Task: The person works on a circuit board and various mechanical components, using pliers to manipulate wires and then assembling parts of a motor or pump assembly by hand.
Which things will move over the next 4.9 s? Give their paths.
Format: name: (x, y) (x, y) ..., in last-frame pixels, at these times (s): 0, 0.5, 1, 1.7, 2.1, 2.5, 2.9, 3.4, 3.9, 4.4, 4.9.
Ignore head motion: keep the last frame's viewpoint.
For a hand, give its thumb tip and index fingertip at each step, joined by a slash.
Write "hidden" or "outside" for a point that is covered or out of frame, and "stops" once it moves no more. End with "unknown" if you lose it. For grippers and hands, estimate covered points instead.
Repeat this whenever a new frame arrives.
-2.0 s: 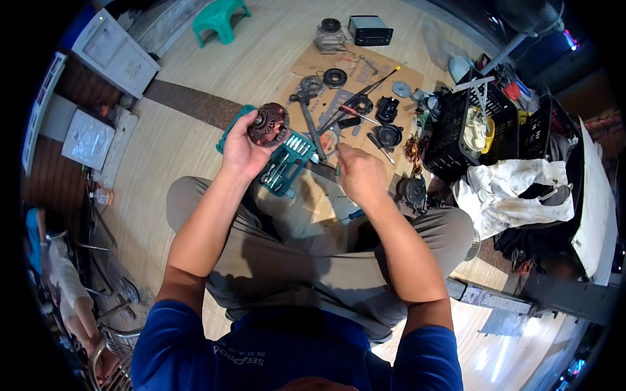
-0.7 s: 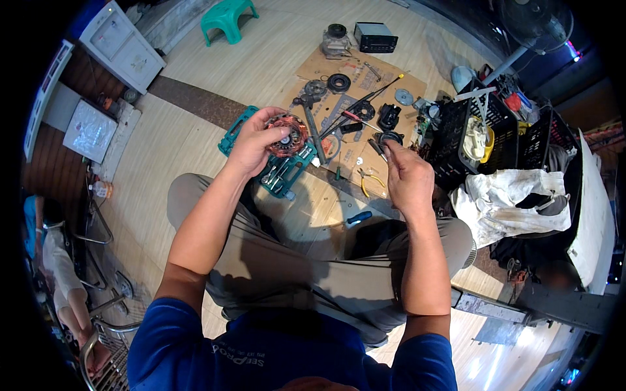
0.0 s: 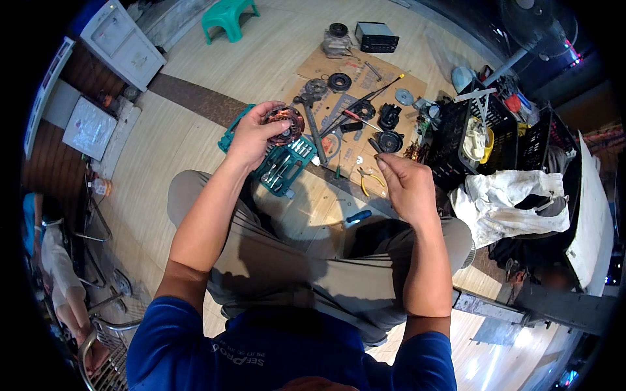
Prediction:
copper-wound motor stator: (284, 125) (271, 122) (275, 131) (278, 127) (285, 117) (299, 120) (300, 120) (300, 121) (296, 122) stops
yellow-handled pliers: (370, 179) (370, 179) (370, 179) (362, 166) (341, 82) (296, 138) (309, 136) (311, 139) (307, 141) stops
left hand: (287, 123)/(285, 106) (270, 117)/(272, 102) (273, 118)/(278, 112) (276, 117)/(279, 109) (280, 111)/(279, 96) (297, 117)/(297, 99) (301, 122)/(297, 101) (304, 127)/(295, 104) (305, 134)/(292, 109) stops
right hand: (382, 166)/(384, 158) (388, 160)/(386, 175) (370, 186)/(379, 178) (365, 178)/(375, 174) (374, 114)/(370, 98) (329, 165)/(352, 141) (333, 164)/(357, 141) (331, 163)/(354, 144) (324, 162)/(343, 153) stops

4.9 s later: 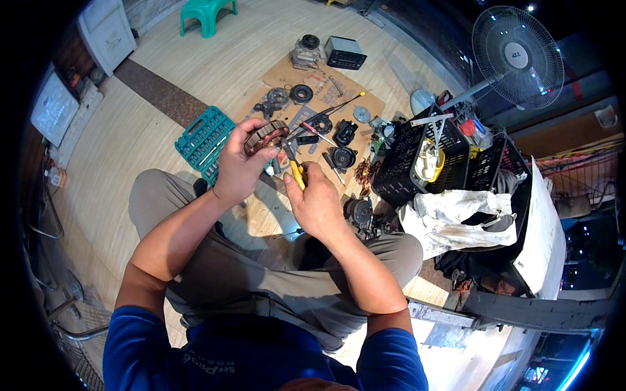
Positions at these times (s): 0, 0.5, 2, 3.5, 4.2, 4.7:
copper-wound motor stator: (266, 138) (262, 140) (243, 171) hidden (236, 166) hidden
yellow-handled pliers: (295, 167) (295, 163) (302, 199) (295, 189) (299, 186) (299, 186)
left hand: (273, 149)/(264, 123) (267, 137)/(263, 119) (249, 167)/(248, 163) (240, 110)/(250, 111) (239, 99)/(249, 101) (261, 114)/(273, 111)
right hand: (290, 177)/(305, 170) (292, 172)/(303, 172) (297, 195)/(316, 187) (278, 179)/(275, 181) (276, 211)/(279, 202) (267, 160)/(262, 162)

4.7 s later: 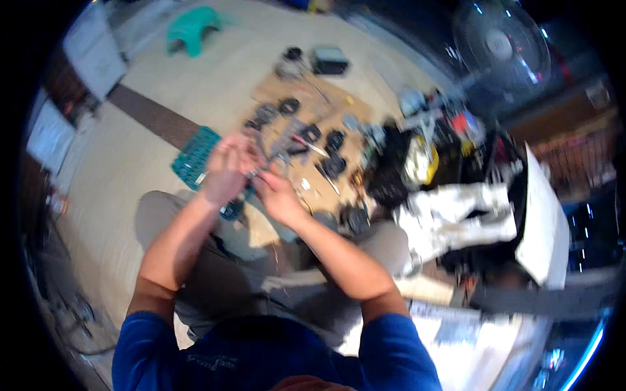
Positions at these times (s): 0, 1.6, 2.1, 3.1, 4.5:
left hand: (242, 137)/(254, 133) (245, 142)/(251, 150) (262, 175)/(264, 182) (235, 130)/(244, 129) (243, 141)/(253, 138)
right hand: (254, 179)/(250, 182) (262, 192)/(262, 193) (264, 176)/(268, 176) (251, 175)/(247, 176) (255, 186)/(251, 188)

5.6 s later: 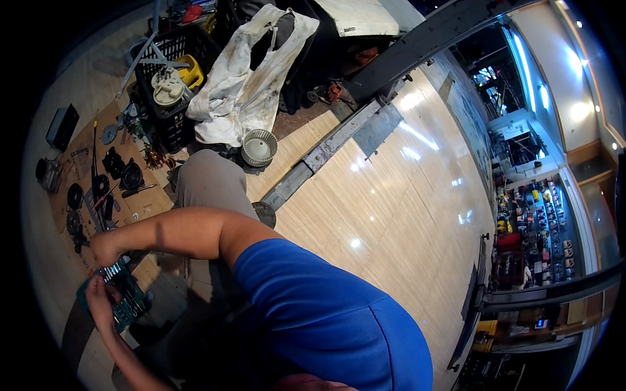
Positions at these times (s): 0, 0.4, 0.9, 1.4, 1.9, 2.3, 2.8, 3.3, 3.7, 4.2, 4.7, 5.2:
thin copper wire: hidden hidden (88, 281) hidden hidden hidden hidden hidden (92, 281) (96, 274) (102, 262) (93, 281)
left hand: (100, 275)/(107, 275) (82, 276)/(84, 267) (75, 282)/(76, 269) (71, 286)/(70, 269) (95, 280)/(100, 270) (104, 277)/(110, 276) (93, 275)/(90, 270) (80, 281)/(81, 277) (75, 283)/(70, 268) (81, 277)/(83, 263) (107, 270)/(112, 263) (80, 274)/(80, 262)
right hand: (103, 272)/(106, 264) (98, 285)/(102, 287) (105, 290)/(107, 292) (102, 294)/(103, 291) (105, 282)/(102, 276) (106, 274)/(108, 264) (94, 271)/(97, 266) (101, 285)/(99, 286) (105, 283)/(110, 289) (113, 275)/(115, 271) (102, 259)/(107, 251) (101, 280)/(104, 287)

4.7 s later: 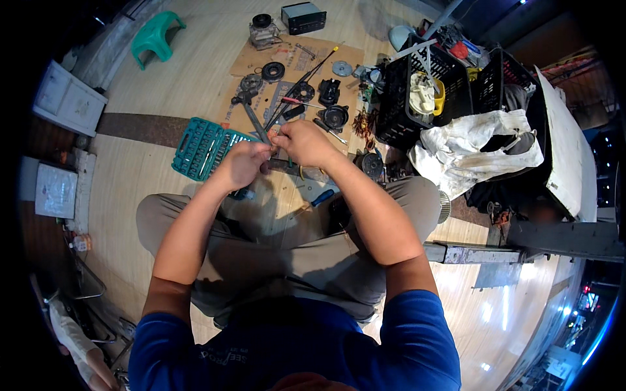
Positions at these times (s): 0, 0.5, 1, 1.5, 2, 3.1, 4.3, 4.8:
thin copper wire: (271, 143) (246, 142) (242, 144) (263, 149) (271, 155) (249, 133) (270, 142) (250, 134)
left hand: (268, 152)/(276, 153) (240, 123)/(249, 116) (233, 121)/(243, 111) (253, 142)/(266, 144) (264, 160)/(271, 162) (237, 122)/(247, 110) (265, 155)/(275, 150) (242, 124)/(251, 110)
right hand: (276, 142)/(284, 143) (255, 151)/(250, 157) (252, 156)/(252, 164) (272, 172)/(277, 170) (280, 164)/(282, 159) (259, 155)/(257, 160) (276, 145)/(281, 149) (255, 151)/(252, 160)

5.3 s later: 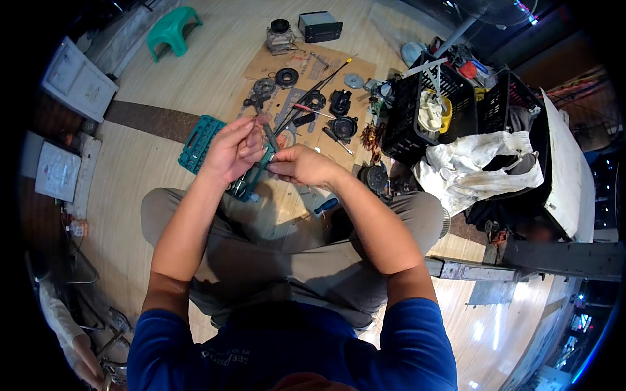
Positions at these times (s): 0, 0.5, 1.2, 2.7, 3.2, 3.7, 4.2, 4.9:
thin copper wire: (264, 142) (281, 166) (275, 152) (320, 191) (258, 124) (246, 114) (255, 110) (247, 110)
left hand: (248, 123)/(266, 116) (274, 174)/(274, 180) (275, 141)/(283, 136) (315, 173)/(327, 177) (248, 103)/(256, 101) (233, 94)/(241, 92) (242, 87)/(249, 88) (241, 92)/(250, 91)
right hand: (270, 165)/(275, 175) (285, 164)/(291, 172) (273, 160)/(272, 171) (386, 301)/(362, 299) (529, 296)/(523, 286) (493, 355)/(489, 356) (480, 339)/(479, 334) (416, 280)/(421, 268)

